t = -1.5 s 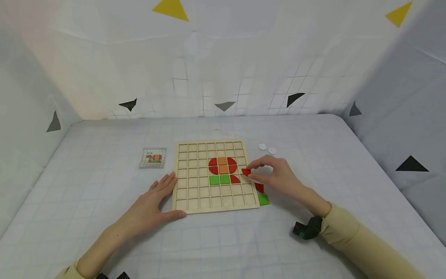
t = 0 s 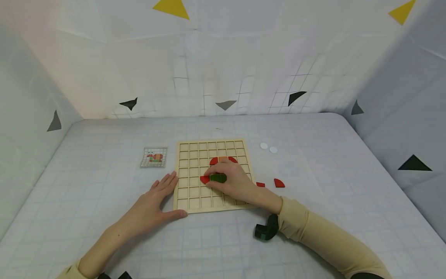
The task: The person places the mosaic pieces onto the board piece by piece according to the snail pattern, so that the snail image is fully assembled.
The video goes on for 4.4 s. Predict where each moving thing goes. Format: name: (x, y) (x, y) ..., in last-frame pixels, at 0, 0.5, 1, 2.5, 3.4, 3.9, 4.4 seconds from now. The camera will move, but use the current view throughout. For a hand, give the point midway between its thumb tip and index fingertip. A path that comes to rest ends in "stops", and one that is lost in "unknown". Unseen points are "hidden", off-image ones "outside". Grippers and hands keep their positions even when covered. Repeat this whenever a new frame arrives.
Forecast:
green square tile: (265, 199) (265, 199) (265, 199) (266, 176) (262, 171) (230, 168) (206, 171)
right hand: (210, 181) (228, 169) (268, 180) (275, 177) (271, 174) (237, 169) (212, 172)

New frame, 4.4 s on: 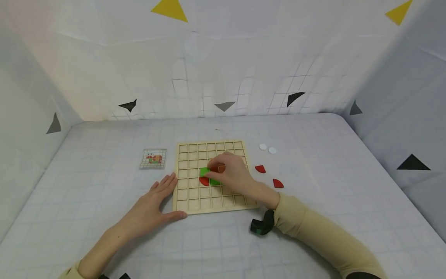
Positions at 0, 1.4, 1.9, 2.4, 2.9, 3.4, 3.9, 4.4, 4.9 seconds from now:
red quarter-circle tile: (278, 184) (278, 184) (278, 184) (277, 183) (276, 177) (276, 174) (243, 167) (207, 161) (202, 161)
right hand: (211, 173) (213, 168) (260, 168) (280, 178) (280, 179) (280, 176) (247, 168) (209, 162) (203, 162)

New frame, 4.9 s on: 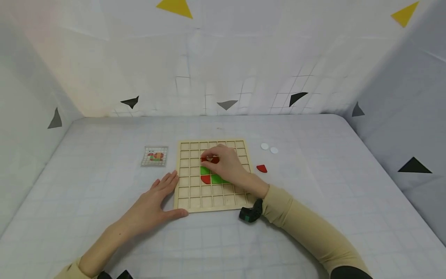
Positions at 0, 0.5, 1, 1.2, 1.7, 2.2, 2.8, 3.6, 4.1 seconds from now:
red quarter-circle tile: (262, 168) (262, 168) (262, 168) (262, 168) (261, 168) (260, 168) (258, 170) (230, 159) (197, 160)
right hand: (205, 160) (207, 161) (211, 158) (229, 157) (266, 166) (268, 169) (265, 170) (238, 159) (205, 159)

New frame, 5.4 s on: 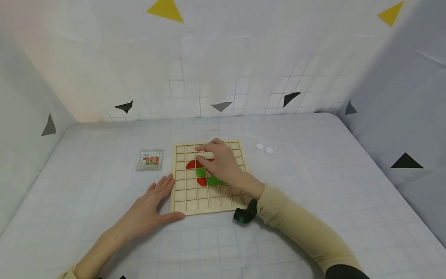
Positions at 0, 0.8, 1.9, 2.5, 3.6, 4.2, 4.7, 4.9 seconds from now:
white round eye tile: (260, 146) (260, 146) (259, 149) (255, 148) (199, 154) stops
right hand: (202, 154) (264, 147) (263, 149) (260, 148) (203, 154) (212, 151) (264, 148) (272, 149)

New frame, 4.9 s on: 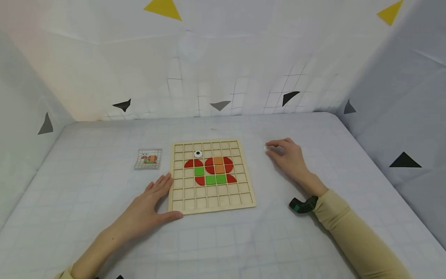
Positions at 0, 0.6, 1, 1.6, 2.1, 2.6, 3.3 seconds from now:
white round eye tile: (267, 147) (265, 148) (266, 149) (264, 150) (262, 150) (212, 151) hidden
right hand: (271, 148) (271, 149) (272, 149) (270, 151) (267, 150) (217, 151) unknown

